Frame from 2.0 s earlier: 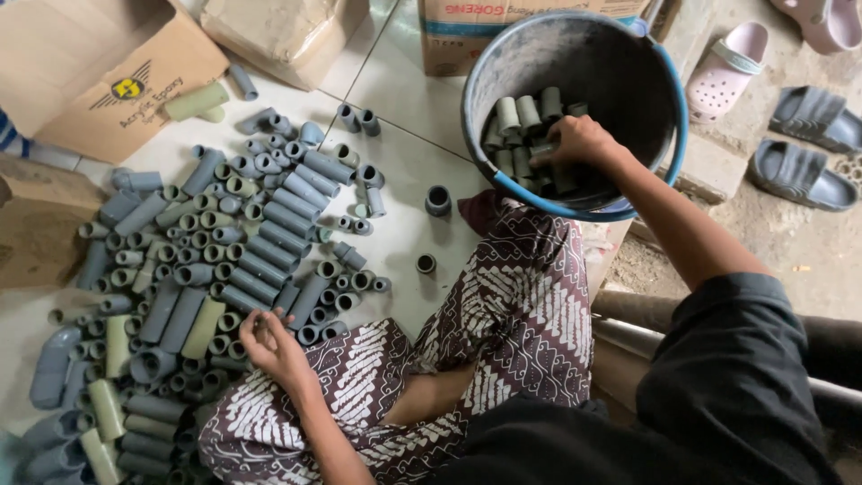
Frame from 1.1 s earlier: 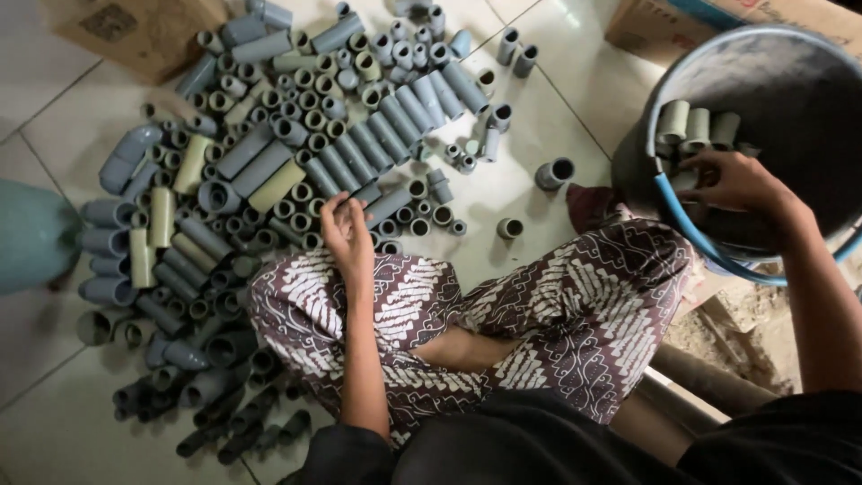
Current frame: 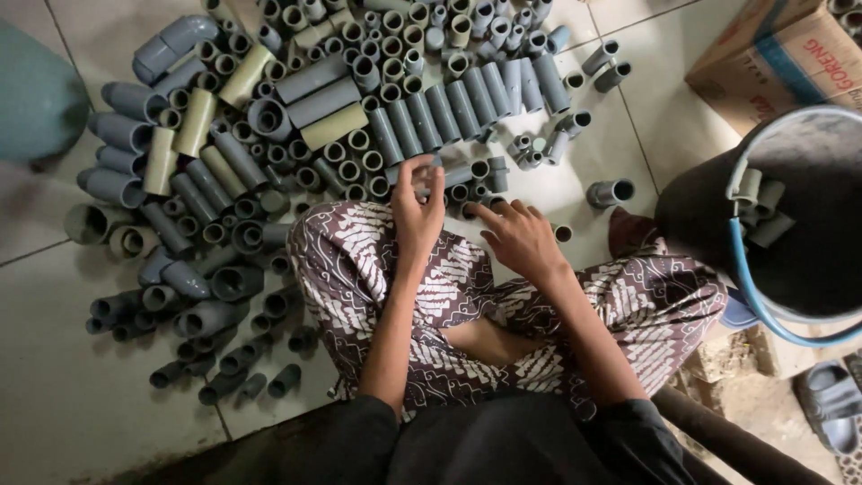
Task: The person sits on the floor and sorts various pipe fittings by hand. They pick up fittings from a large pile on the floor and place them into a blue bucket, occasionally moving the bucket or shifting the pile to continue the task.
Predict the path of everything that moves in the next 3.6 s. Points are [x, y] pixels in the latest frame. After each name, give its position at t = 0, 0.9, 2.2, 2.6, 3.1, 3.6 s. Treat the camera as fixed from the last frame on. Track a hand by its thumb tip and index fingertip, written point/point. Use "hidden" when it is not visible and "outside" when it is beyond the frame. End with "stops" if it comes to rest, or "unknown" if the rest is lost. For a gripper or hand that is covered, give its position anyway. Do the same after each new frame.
grey-green tee pipe fitting: [482, 206] [523, 207] [806, 208] [742, 237] stops
short grey-green pipe fitting: hidden hidden [479, 224] [482, 223] [486, 213] [633, 198]
left hand: [438, 168]/[432, 160] [486, 196]/[495, 181] [484, 241]/[488, 216] [475, 238]/[482, 220] [488, 230]/[492, 207] [570, 203]/[559, 169]
right hand: [484, 232]/[475, 208] [536, 201]/[535, 228] [819, 218]/[836, 231] [750, 234]/[750, 227] [788, 194]/[805, 182] [615, 221]/[640, 190]

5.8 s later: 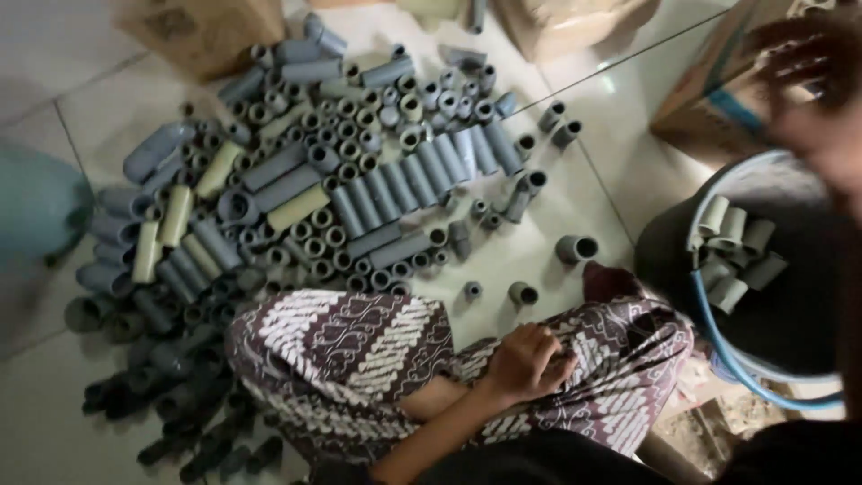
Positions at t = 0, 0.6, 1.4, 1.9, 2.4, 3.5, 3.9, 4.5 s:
pale green pipe fitting: hidden [440, 240] [779, 276] [788, 284] [721, 300] hidden hidden hidden
left hand: [575, 358]/[554, 355] [572, 369]/[561, 346] [572, 367]/[550, 364] [573, 360]/[557, 360] [560, 351]/[548, 353] stops
right hand: [756, 92]/[758, 47] [436, 237]/[432, 243] [760, 285]/[812, 276] [789, 296]/[824, 274] [729, 308]/[740, 301] [747, 286]/[763, 269] [655, 283]/[657, 282] [639, 260]/[655, 267]

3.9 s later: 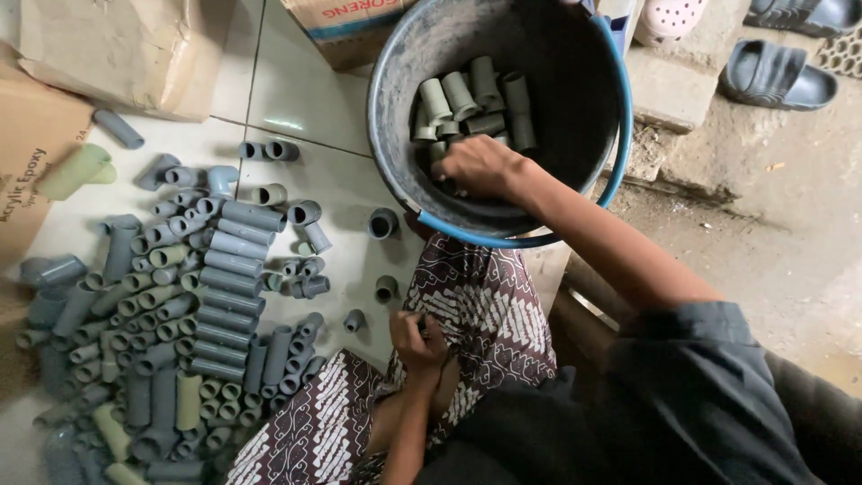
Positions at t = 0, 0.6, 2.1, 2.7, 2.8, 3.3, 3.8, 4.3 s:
right hand: [452, 183]/[455, 179] [434, 169]/[446, 166] [484, 177]/[488, 127] [489, 155]/[494, 119] [511, 154]/[511, 122] [492, 151]/[502, 131] [501, 119]/[496, 79] [510, 137]/[504, 105]

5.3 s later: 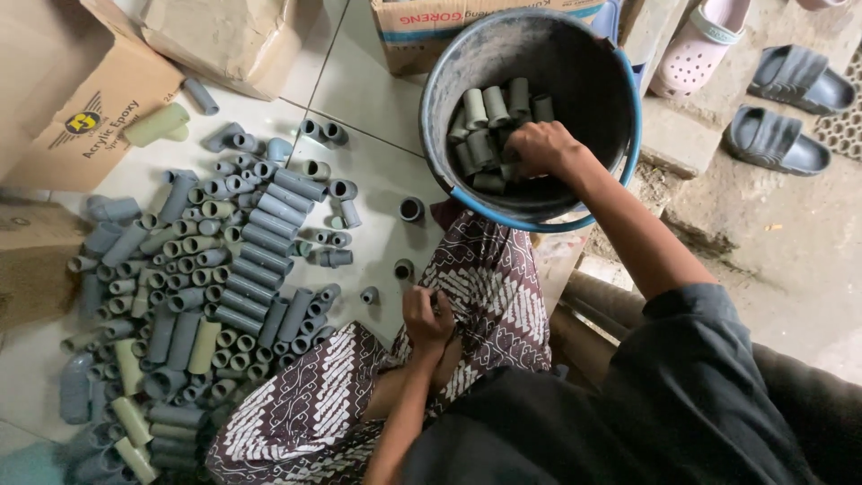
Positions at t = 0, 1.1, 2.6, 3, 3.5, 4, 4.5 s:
olive green pipe fittings: hidden hidden hidden hidden [230, 224] [218, 246] [189, 225]
left hand: [439, 291]/[438, 298] [441, 291]/[439, 299] [269, 421]/[253, 416] [364, 307]/[354, 301] [353, 289]/[337, 276] [343, 290]/[326, 280] [297, 293]/[280, 284]
right hand: [518, 170]/[517, 154] [541, 125]/[533, 115] [419, 296]/[407, 295] [237, 248]/[213, 250] [242, 242]/[233, 223] [225, 261]/[210, 239] [181, 222]/[184, 210]

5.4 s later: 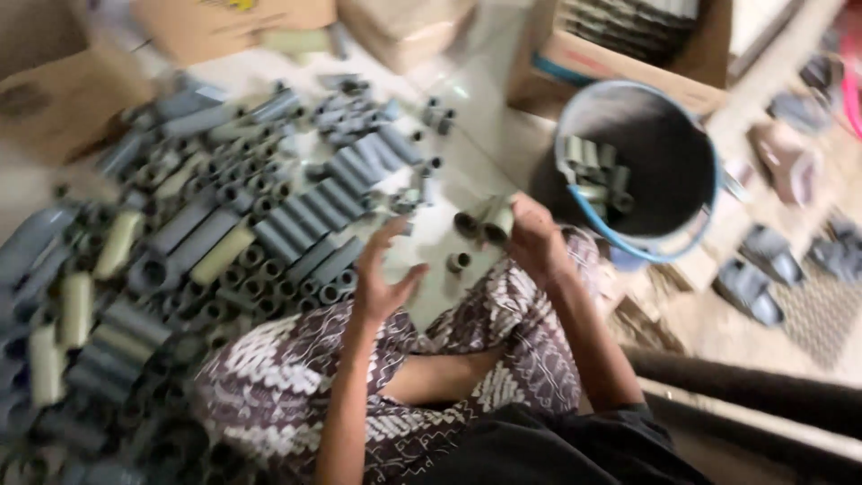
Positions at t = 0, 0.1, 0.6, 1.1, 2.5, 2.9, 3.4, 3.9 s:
olive green pipe fittings: [496, 220] [563, 186] [596, 174] [593, 162] hidden hidden hidden hidden
left hand: [429, 262]/[406, 225] [425, 256]/[407, 228] [415, 252]/[402, 228] [418, 254]/[403, 229] [361, 232]/[356, 235] [261, 212]/[268, 201] [271, 211]/[273, 215] [279, 182]/[270, 184]
right hand: [520, 203]/[515, 206] [588, 179]/[587, 190] [599, 143]/[603, 154] [596, 154]/[604, 157] [521, 219]/[531, 223] [467, 245]/[472, 237] [465, 249]/[466, 237] [469, 246]/[472, 229]

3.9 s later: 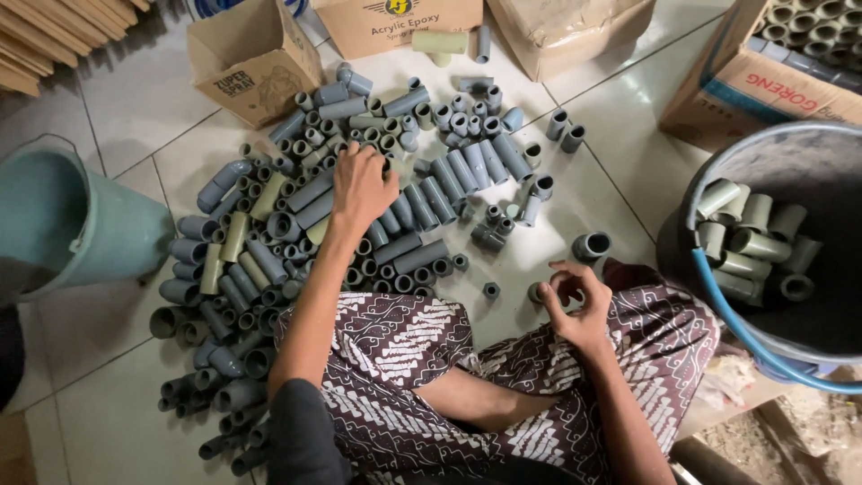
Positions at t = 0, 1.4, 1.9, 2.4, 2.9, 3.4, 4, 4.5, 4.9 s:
left hand: [385, 172]/[380, 172] [802, 215]/[804, 195] [810, 123]/[746, 128] [399, 125]/[404, 111] [369, 185]/[372, 180] [382, 179]/[372, 173] [518, 257]/[507, 233] [370, 148]/[380, 137] [373, 154]/[380, 147]
right hand: [542, 279]/[550, 263] [543, 273]/[548, 237] [544, 256]/[552, 235] [538, 254]/[547, 237] [533, 255]/[542, 235] [533, 254]/[541, 235] [520, 272]/[527, 235] [514, 266]/[522, 244] [514, 264]/[521, 241]

